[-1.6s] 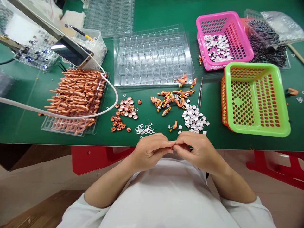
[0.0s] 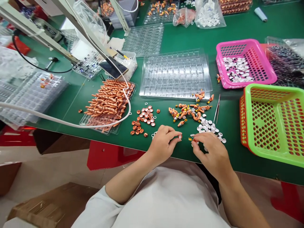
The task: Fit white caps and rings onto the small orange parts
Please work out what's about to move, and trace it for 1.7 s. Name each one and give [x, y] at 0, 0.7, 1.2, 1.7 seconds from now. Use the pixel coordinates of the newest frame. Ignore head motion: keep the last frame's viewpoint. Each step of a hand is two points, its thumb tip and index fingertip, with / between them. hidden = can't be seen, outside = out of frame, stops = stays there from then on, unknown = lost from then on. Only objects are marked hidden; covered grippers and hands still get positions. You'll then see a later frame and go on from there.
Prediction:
orange toy limb with yellow band: [191, 139] [194, 148] [194, 149] [194, 152]
left hand: [180, 138]/[183, 135] [181, 137]/[185, 132] [191, 152]/[195, 147] [192, 151]/[196, 151]
right hand: [195, 143]/[194, 141] [197, 150]/[196, 149] [198, 151]/[196, 149] [197, 154]/[197, 151]

